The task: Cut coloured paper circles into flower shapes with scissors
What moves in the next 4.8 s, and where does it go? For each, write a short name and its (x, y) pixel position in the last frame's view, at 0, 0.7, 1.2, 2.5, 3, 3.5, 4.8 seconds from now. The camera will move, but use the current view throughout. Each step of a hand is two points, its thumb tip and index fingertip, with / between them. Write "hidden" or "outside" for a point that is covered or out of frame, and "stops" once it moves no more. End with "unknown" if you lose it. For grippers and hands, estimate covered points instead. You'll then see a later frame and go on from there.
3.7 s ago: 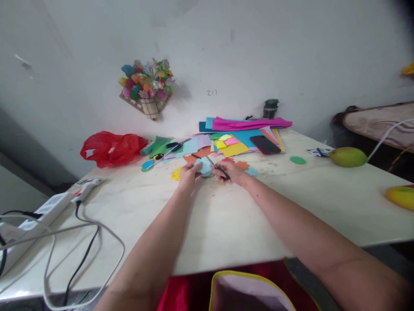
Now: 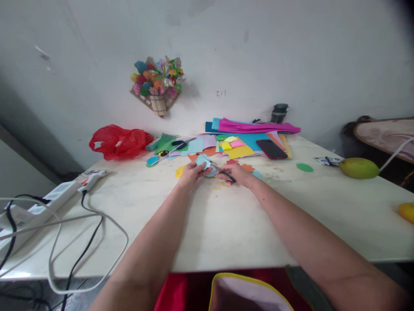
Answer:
light blue paper flower: (203, 162) (204, 162) (204, 163) (204, 164) (205, 165) (207, 167) (209, 168)

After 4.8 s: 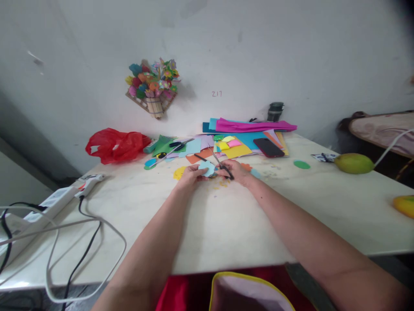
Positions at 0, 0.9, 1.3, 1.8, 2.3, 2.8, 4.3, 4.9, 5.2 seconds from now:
left hand: (209, 170)/(208, 170) (209, 172)/(210, 169) (203, 165)/(207, 169) (208, 169)/(207, 168) (208, 169)/(207, 169) (212, 173)/(208, 174) (202, 165)/(200, 164) stops
right hand: (216, 173)/(218, 169) (218, 168)/(219, 161) (218, 167)/(220, 160) (217, 167)/(220, 163) (218, 166)/(220, 160) (218, 169)/(219, 161) (213, 169)/(217, 171) (213, 175)/(218, 176) (213, 174)/(218, 178)

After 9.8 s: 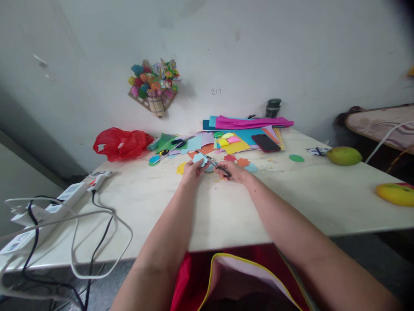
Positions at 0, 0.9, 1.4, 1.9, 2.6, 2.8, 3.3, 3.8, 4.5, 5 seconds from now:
black-handled scissors: (218, 167) (219, 166) (220, 166) (219, 165) (219, 166) (218, 164) (223, 158) (221, 161) (218, 166) (218, 166)
light blue paper flower: (201, 160) (202, 161) (204, 163) (205, 163) (206, 163) (207, 162) (213, 168) (211, 168) (206, 166) (206, 166)
left hand: (204, 160)/(203, 158) (205, 159)/(203, 160) (206, 161)/(205, 161) (208, 162)/(204, 163) (208, 162)/(206, 164) (209, 163)/(207, 163) (214, 168)/(212, 168) (211, 164)/(208, 166) (207, 161)/(202, 165) (207, 162)/(202, 165)
right hand: (216, 169)/(215, 170) (216, 170)/(217, 171) (216, 169)/(217, 170) (215, 170)/(218, 170) (212, 169)/(215, 169) (213, 169)/(216, 168) (217, 165)/(220, 158) (215, 168)/(217, 163) (215, 170)/(216, 172) (214, 171)/(217, 173)

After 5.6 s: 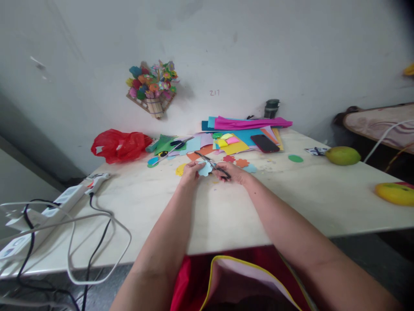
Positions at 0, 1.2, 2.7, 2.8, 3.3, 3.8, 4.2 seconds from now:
black-handled scissors: (217, 168) (220, 161) (223, 157) (223, 158) (220, 161) (218, 165) (218, 167)
right hand: (213, 172)/(215, 173) (215, 169)/(217, 163) (218, 164)/(220, 158) (218, 164)/(220, 158) (214, 167)/(216, 163) (213, 171)/(217, 172) (214, 173)/(217, 174)

